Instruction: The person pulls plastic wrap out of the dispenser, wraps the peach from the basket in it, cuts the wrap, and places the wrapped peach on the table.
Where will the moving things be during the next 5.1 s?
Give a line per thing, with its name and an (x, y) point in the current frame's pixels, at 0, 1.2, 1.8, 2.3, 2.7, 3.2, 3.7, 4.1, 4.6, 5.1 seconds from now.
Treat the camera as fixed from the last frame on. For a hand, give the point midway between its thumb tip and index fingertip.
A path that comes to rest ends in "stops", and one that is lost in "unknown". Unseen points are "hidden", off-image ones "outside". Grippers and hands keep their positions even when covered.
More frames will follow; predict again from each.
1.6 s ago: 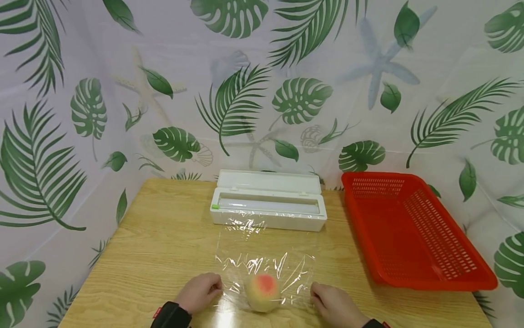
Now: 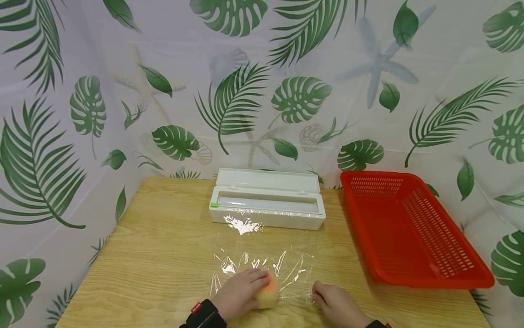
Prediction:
yellow-pink peach: (266, 291) (262, 276) (261, 273) (259, 268) (260, 264) (259, 263) (258, 255) (258, 256) (260, 251) (262, 245)
clear plastic wrap sheet: (264, 260) (267, 254) (267, 251) (267, 247) (267, 244) (268, 243) (269, 239) (268, 238) (269, 234) (267, 230)
left hand: (274, 280) (273, 261) (271, 256) (265, 248) (264, 258) (265, 252) (268, 248) (268, 247) (271, 238) (271, 230)
right hand: (318, 286) (278, 281) (274, 273) (271, 266) (270, 260) (269, 257) (270, 251) (270, 252) (271, 246) (272, 241)

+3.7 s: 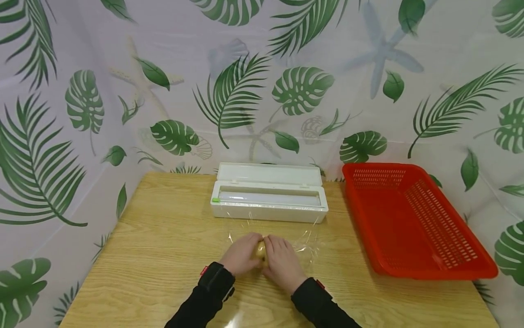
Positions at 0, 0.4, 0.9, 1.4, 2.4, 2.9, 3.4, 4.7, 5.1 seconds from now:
yellow-pink peach: (260, 250) (261, 250) (263, 245) (264, 239) (271, 234) (265, 231) (261, 227) (268, 229) (268, 230)
clear plastic wrap sheet: (271, 233) (271, 232) (271, 228) (270, 224) (271, 229) (270, 224) (270, 221) (269, 225) (269, 227)
left hand: (270, 242) (271, 241) (273, 232) (273, 225) (278, 231) (273, 220) stops
right hand: (272, 245) (273, 246) (274, 240) (274, 235) (276, 228) (275, 229) (275, 221) stops

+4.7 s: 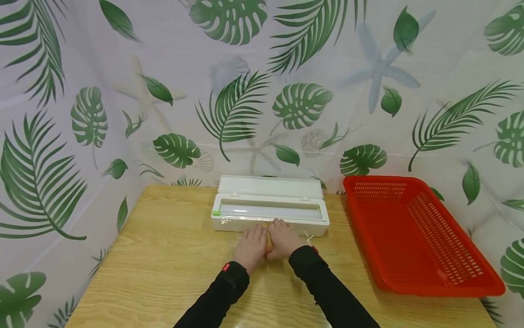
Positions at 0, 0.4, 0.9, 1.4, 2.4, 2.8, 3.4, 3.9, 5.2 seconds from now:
clear plastic wrap sheet: (269, 238) (269, 240) (270, 238) (271, 236) (269, 237) (271, 238) (275, 241) (274, 240) (289, 244)
left hand: (275, 232) (273, 233) (273, 233) (274, 233) (270, 231) (264, 228) (250, 232) (246, 226) (236, 213)
right hand: (274, 237) (274, 237) (276, 233) (279, 234) (279, 233) (288, 231) (311, 230) (314, 229) (300, 221)

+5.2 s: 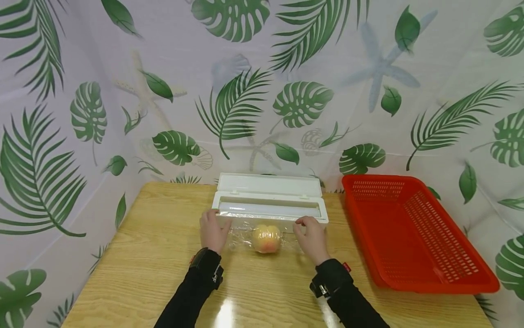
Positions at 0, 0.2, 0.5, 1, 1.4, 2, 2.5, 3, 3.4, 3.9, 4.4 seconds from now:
left hand: (236, 211) (232, 206) (234, 204) (233, 206) (231, 206) (225, 205) (226, 206) (227, 207) stops
right hand: (300, 219) (291, 220) (282, 223) (257, 218) (233, 215) (226, 214) (229, 213) (230, 214) (231, 215) (234, 214) (239, 214)

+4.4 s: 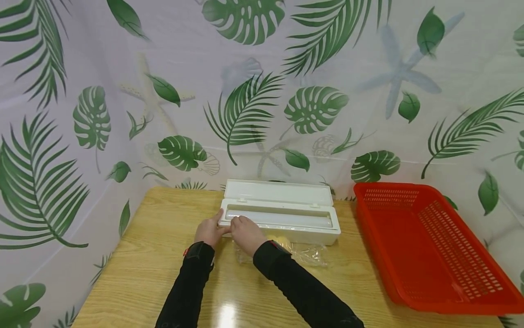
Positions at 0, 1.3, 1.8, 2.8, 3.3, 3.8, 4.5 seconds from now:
right hand: (247, 222) (253, 222) (255, 221) (264, 222) (269, 227) (273, 228) (280, 225)

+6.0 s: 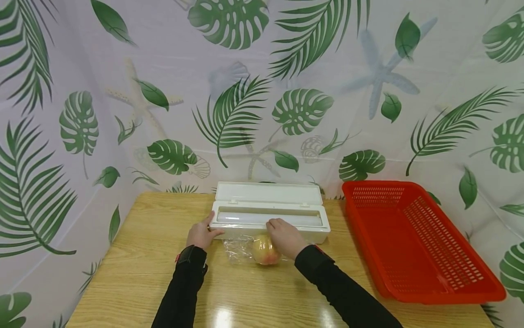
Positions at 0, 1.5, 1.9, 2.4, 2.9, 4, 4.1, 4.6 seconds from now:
right hand: (279, 223) (293, 224) (299, 226) (303, 225) (307, 224) (317, 225) (318, 225) (322, 225)

